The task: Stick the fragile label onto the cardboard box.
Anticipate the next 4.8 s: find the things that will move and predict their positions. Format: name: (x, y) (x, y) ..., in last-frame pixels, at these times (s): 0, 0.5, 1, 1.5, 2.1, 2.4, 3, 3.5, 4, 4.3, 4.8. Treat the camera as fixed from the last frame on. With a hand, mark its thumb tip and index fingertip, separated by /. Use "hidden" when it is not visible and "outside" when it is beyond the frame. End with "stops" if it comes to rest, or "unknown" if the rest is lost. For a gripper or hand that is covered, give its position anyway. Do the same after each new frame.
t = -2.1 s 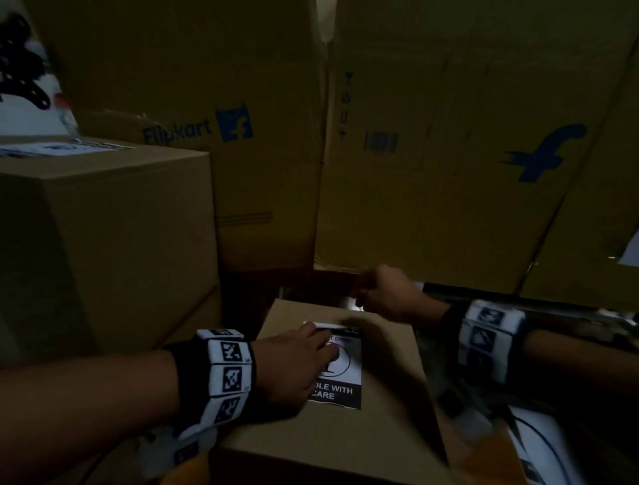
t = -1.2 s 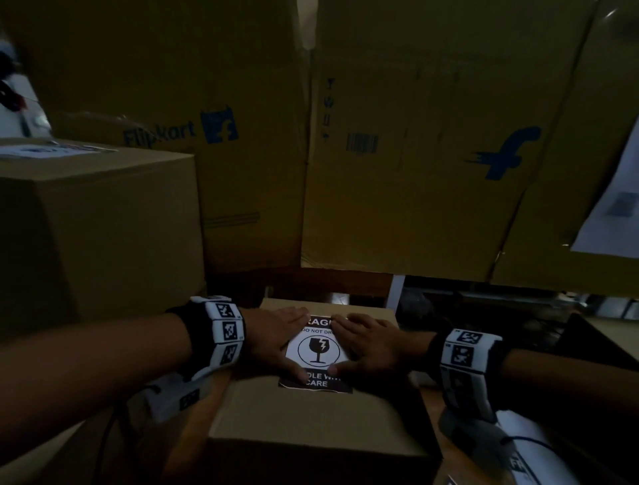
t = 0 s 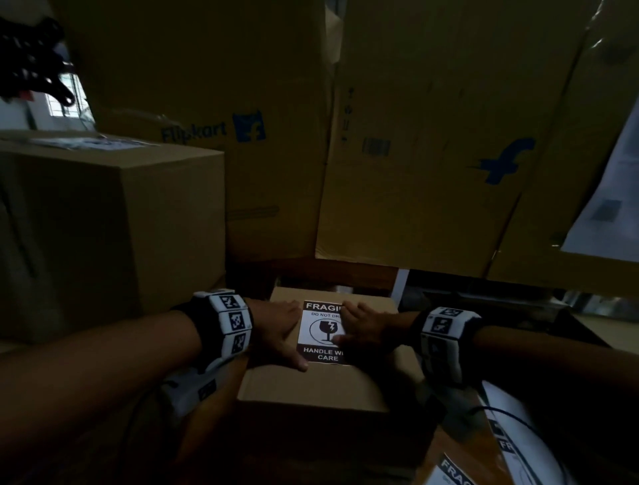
cardboard box with fragile label: (332, 375) (332, 375) (332, 375) (332, 375) (332, 375) (332, 375) (327, 377) (383, 410) hidden hidden outside
left hand: (308, 360)/(312, 306) (325, 368)/(308, 307) (323, 401)/(307, 346) (330, 399)/(310, 346) (340, 334)/(336, 318) (337, 324)/(329, 290) (301, 357)/(246, 324) outside/(204, 355) unknown
right hand: (330, 340)/(341, 307) (338, 354)/(344, 304) (324, 359)/(328, 335) (333, 374)/(330, 349) (352, 359)/(352, 338) (350, 358)/(356, 336) (357, 368)/(408, 348) outside/(563, 437) unknown

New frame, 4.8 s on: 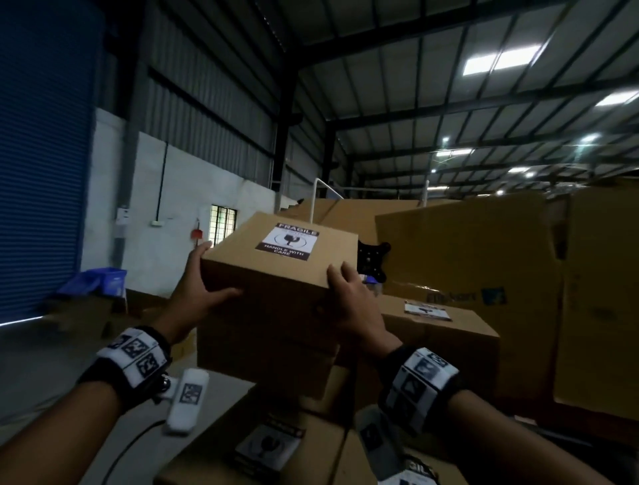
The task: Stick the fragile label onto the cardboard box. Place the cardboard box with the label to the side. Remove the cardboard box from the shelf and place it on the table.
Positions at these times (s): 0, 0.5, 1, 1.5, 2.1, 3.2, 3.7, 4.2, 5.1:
cardboard box with fragile label: (280, 300) (306, 329) (312, 338) (298, 346) stops
left hand: (243, 292)/(214, 242) (269, 312)/(262, 286) (291, 315)/(285, 280) (503, 368)/(484, 302) unknown
right hand: (316, 312)/(328, 272) (319, 309)/(327, 291) (344, 329)/(346, 295) (541, 368)/(551, 314) unknown

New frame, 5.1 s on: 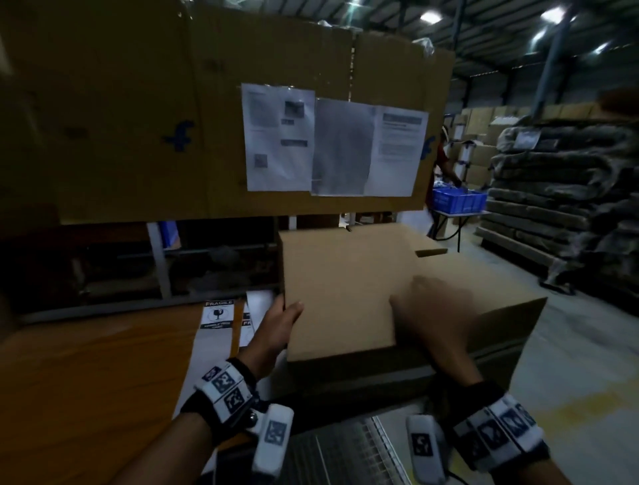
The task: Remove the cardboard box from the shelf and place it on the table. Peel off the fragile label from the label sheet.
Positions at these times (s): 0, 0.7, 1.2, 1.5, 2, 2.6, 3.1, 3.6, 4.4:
plain cardboard box: (354, 310) (96, 312) (58, 335) (65, 321) (63, 322) (63, 300) (51, 334) (38, 325) (38, 325)
white backing strip with fragile label: (210, 355) (210, 355) (210, 355) (210, 355) (210, 355) (210, 355) (210, 355) (210, 355) (185, 382)
left hand: (300, 299)/(304, 290) outside outside outside outside outside outside (104, 289)/(116, 280) (174, 357)/(173, 364)
right hand: (393, 294)/(415, 279) (99, 331)/(142, 292) (68, 306)/(107, 284) (78, 283)/(108, 267) (7, 333)/(1, 298) (79, 275)/(122, 261) (92, 284)/(107, 282) (179, 338)/(190, 331) (188, 374)/(193, 376)

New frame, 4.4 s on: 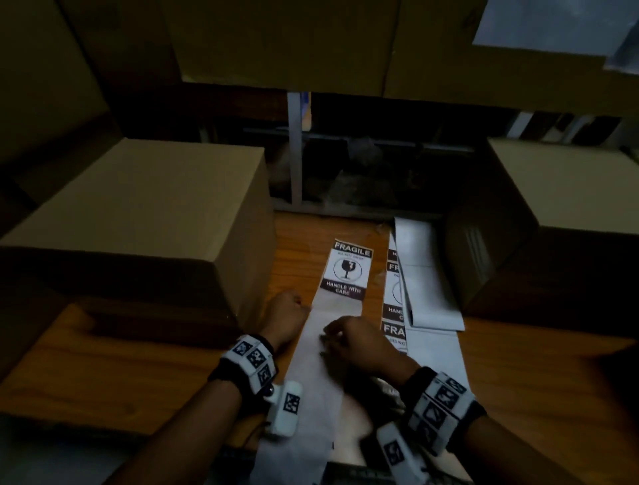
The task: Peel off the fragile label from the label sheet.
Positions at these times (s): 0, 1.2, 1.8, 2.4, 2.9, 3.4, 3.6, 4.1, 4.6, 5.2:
white backing strip with fragile label: (321, 345) (330, 315) (331, 312) (325, 311) (324, 311) (328, 309) (317, 316) (311, 325) (310, 327) (310, 320)
left hand: (310, 306)/(307, 312) (324, 288)/(330, 283) (321, 293)/(327, 287) (319, 293)/(327, 286) (314, 289)/(324, 284) (314, 291)/(321, 286) (302, 287)/(300, 280) (305, 337)/(307, 311) (299, 345)/(305, 310) (313, 350)/(299, 331)
right hand: (327, 338)/(330, 338) (332, 279)/(327, 279) (356, 255)/(351, 261) (323, 277)/(322, 283) (324, 268)/(328, 284) (333, 273)/(332, 277) (330, 295)/(328, 296) (323, 304)/(328, 307) (307, 298)/(313, 291) (313, 290)/(320, 296)

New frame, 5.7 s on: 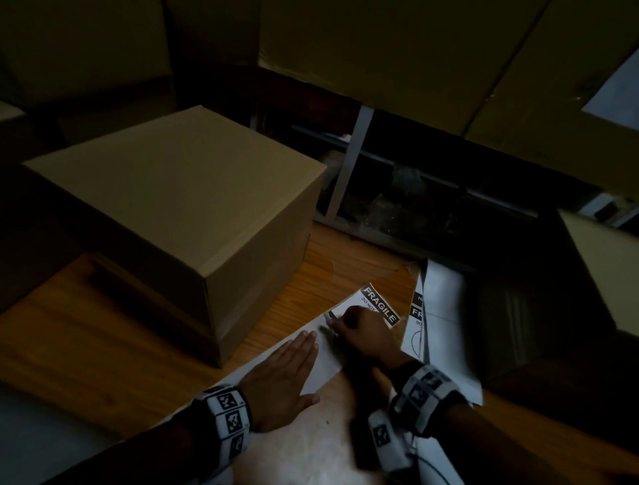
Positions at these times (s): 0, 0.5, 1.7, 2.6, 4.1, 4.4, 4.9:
white backing strip with fragile label: (321, 352) (318, 355) (323, 346) (323, 337) (313, 340) (312, 342) (322, 363)
left hand: (318, 386)/(304, 361) (318, 385)/(303, 361) (322, 389)/(304, 351) (335, 376)/(314, 350) (310, 380)/(337, 368) (318, 387)/(340, 364) (323, 331)/(322, 330)
right hand: (328, 317)/(340, 331) (328, 321)/(332, 321) (343, 338)/(344, 341) (345, 348)/(339, 344) (348, 351)/(344, 355) (353, 331)/(356, 340) (349, 333)/(356, 336)

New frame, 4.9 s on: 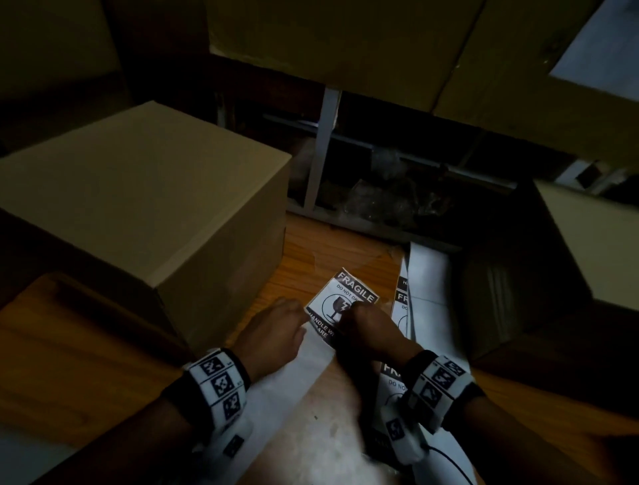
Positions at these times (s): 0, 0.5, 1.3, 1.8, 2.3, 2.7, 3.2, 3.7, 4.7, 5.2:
white backing strip with fragile label: (308, 358) (304, 358) (315, 361) (304, 367) (314, 358) (332, 326) (378, 255) (400, 304) (380, 240) (311, 343)
left hand: (305, 326)/(305, 325) (289, 375)/(290, 361) (306, 351)/(313, 326) (290, 312)/(294, 316) (307, 298)/(308, 295) (310, 267)/(315, 265) (371, 177)/(369, 178) (379, 233)/(378, 239) (308, 225)/(313, 223) (235, 376)/(234, 374)
right hand: (333, 325)/(341, 327) (310, 313)/(314, 321) (319, 299)/(312, 312) (313, 310)/(308, 317) (309, 335)/(305, 335) (364, 279)/(361, 272) (411, 203)/(415, 202) (416, 250)/(415, 240) (399, 271)/(407, 219) (368, 359)/(372, 317)

